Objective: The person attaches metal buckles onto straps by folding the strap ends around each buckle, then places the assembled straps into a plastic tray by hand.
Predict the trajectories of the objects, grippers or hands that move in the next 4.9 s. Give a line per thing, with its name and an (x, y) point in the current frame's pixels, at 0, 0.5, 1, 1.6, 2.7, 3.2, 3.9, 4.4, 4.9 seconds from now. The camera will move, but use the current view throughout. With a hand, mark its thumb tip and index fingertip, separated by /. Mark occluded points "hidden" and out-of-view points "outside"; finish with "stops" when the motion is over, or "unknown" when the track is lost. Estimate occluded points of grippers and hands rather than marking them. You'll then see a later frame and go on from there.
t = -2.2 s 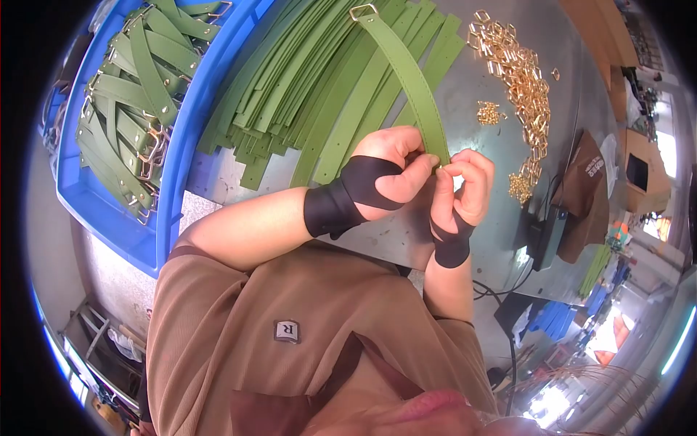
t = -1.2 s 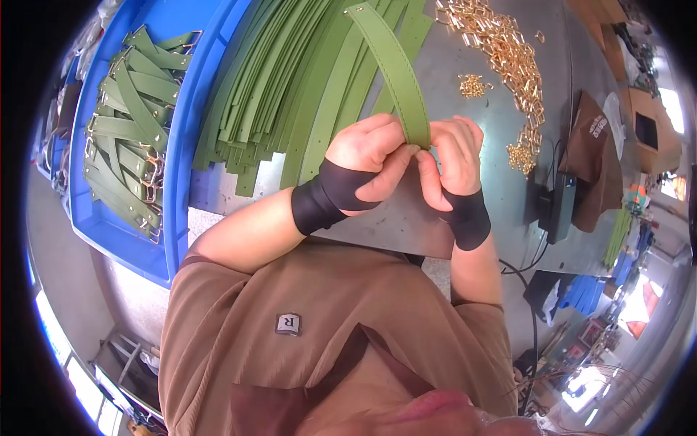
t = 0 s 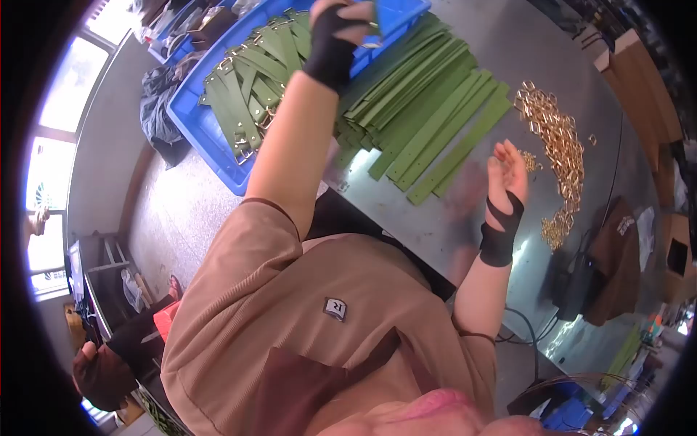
green strap with gold buckles: (368, 15) (333, 26) stops
green leather strap: (470, 142) (470, 142) (481, 136) (491, 132) (490, 134) (490, 132) (513, 125) (517, 131) (510, 124)
gold rectangular buckle: hidden hidden hidden hidden (476, 191) (471, 183) (484, 175) stops
left hand: (364, 5)/outside (414, 38)/(400, 26) (458, 103)/(452, 109) (475, 146)/(481, 161) (482, 164)/(474, 165) (479, 166)/(469, 166) (490, 165)/(487, 172) (488, 159)/(483, 169) (490, 156)/(486, 161)
right hand: (490, 161)/(505, 142) (416, 201)/(448, 163) (449, 177)/(470, 156) (560, 189)/(569, 197) (484, 196)/(481, 196) (483, 188)/(477, 191) (485, 182)/(489, 179) (490, 176)/(500, 171) (491, 173)/(489, 170)

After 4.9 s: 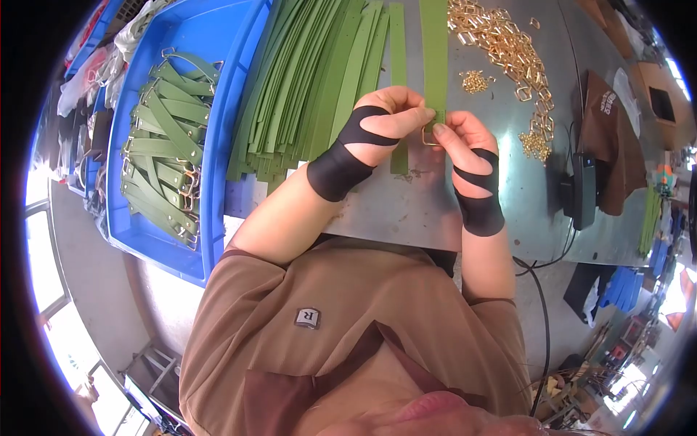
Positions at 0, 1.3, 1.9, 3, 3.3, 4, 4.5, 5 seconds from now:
green leather strap: (435, 54) (404, 54) (406, 52) (398, 39) (333, 49) (403, 53) (407, 64) (402, 62)
gold rectangular buckle: (431, 136) (421, 126) (423, 126) hidden hidden (438, 145) (430, 131) (429, 132)
left hand: (427, 108)/(425, 116) (414, 101)/(407, 111) (419, 105)/(412, 115) (430, 112)/(430, 116) (429, 111)/(426, 120) (432, 122)/(434, 126) (415, 112)/(419, 121) (416, 111)/(411, 122)
right hand: (438, 126)/(434, 122) (502, 92)/(501, 92) (438, 125)/(436, 118) (441, 120)/(446, 113) (433, 127)/(436, 118) (440, 132)/(439, 135) (469, 119)/(469, 111) (534, 162)/(537, 158)

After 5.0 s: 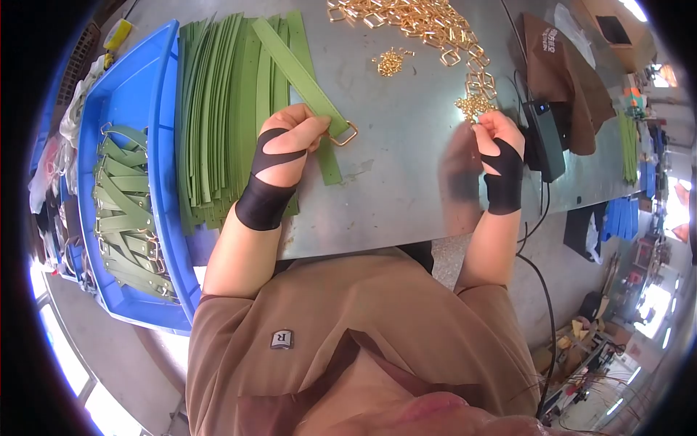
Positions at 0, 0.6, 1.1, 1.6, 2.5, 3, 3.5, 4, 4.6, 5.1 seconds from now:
green leather strap: (296, 74) (293, 74) (284, 73) (294, 71) (317, 67) (305, 59) (316, 27) (291, 113) (314, 104) (322, 104)
gold rectangular buckle: (344, 134) (344, 135) (334, 133) hidden hidden (334, 145) hidden hidden (305, 27) (295, 33)
gold rectangular buckle: hidden hidden hidden hidden hidden hidden hidden hidden (449, 56) (362, 183)
left hand: (325, 118)/(324, 131) (323, 118)/(324, 131) (321, 118)/(325, 131) (326, 121)/(333, 127) (331, 127)/(335, 131) (321, 120)/(325, 125) (304, 112)/(307, 111) (290, 112)/(307, 131) (316, 118)/(328, 119) (326, 117)/(321, 126)
right hand: (478, 126)/(481, 121) (460, 115)/(455, 109) (342, 130)/(336, 124) (347, 127)/(347, 120) (350, 126)/(354, 124) (337, 132)/(334, 133) (335, 109)/(334, 104) (338, 25)/(330, 14) (451, 56)/(460, 55) (380, 180)/(379, 173)

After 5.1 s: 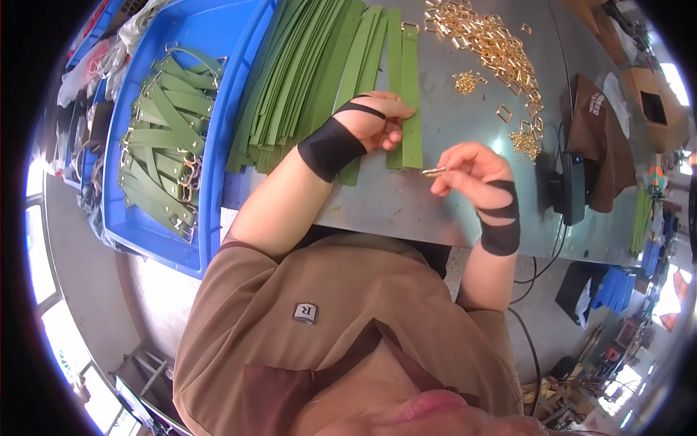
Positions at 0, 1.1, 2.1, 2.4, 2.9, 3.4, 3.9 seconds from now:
green leather strap: (412, 96) (408, 92) (411, 89) (414, 79) (411, 70) (409, 68) (404, 70)
gold rectangular buckle: (409, 28) (396, 24) (395, 23) (398, 26) (384, 18) (387, 18) (374, 16)
gold rectangular buckle: (435, 171) (420, 156) (417, 148) (415, 147) (417, 140) (419, 139) (424, 141)
right hand: (451, 173)/(452, 167) (436, 155)/(434, 154) (432, 166)/(430, 148) (426, 144)/(424, 139) (424, 124)/(426, 124) (424, 126)/(423, 120) (433, 129)/(427, 118)

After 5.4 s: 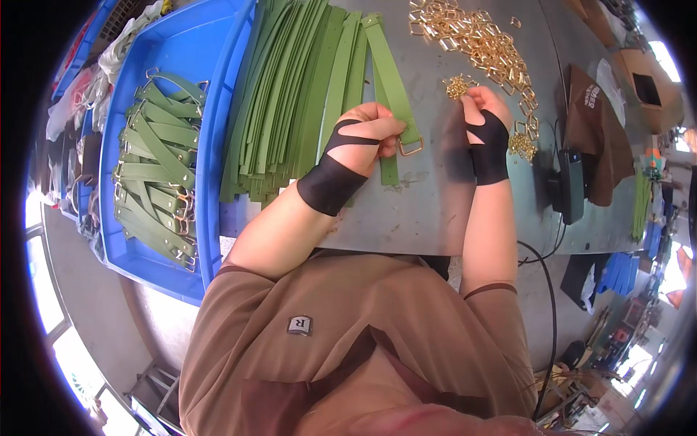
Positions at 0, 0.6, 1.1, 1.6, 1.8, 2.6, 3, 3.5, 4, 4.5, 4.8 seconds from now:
green leather strap: (390, 78) (390, 77) (391, 72) (398, 69) (397, 52) (373, 81) (390, 95) (386, 92) (377, 86) stops
gold rectangular buckle: (371, 20) (367, 20) (364, 21) (348, 26) outside (318, 41) (359, 39) (354, 32) (335, 32) (329, 39) (326, 42)
gold rectangular buckle: (411, 146) (408, 142) (412, 143) (416, 147) (417, 149) (423, 154) (423, 161) (421, 152) (416, 153) stops
left hand: (399, 123)/(389, 123) (402, 121)/(392, 123) (405, 122)/(399, 125) (412, 123)/(410, 124) (401, 106)/(406, 123) (409, 133)/(406, 140) (414, 140)/(410, 148) (406, 134)/(405, 144) (404, 133)/(399, 142) (402, 133)/(404, 140) (406, 134)/(408, 139)
right hand: (465, 97)/(468, 94) (440, 135)/(432, 132) (418, 135)/(417, 130) (418, 129)/(422, 125) (422, 124)/(422, 119) (427, 139)/(423, 137) (429, 152)/(424, 146) (519, 165)/(520, 164) (433, 149)/(427, 142) (419, 142)/(418, 136) (422, 142)/(424, 138)

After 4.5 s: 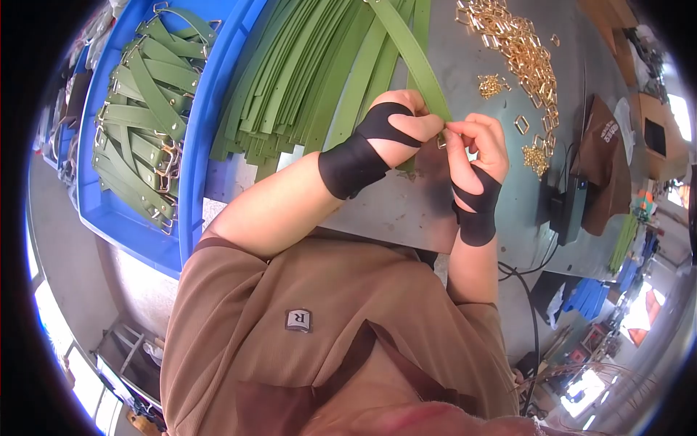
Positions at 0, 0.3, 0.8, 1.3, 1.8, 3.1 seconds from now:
green leather strap: (414, 57) (417, 61) (423, 62) (437, 64) (441, 64) (113, 158)
gold rectangular buckle: outside (376, 2) (368, 7) (393, 20) (415, 9) hidden
left hand: (435, 120)/(433, 128) (440, 123)/(438, 128) (440, 124)/(441, 125) (439, 125)/(445, 122) (442, 116)/(442, 123) (134, 94)/(136, 92)
right hand: (449, 134)/(452, 128) (452, 135)/(456, 131) (454, 135)/(458, 131) (456, 136)/(462, 131) (447, 131)/(446, 131) (401, 136)/(436, 113)

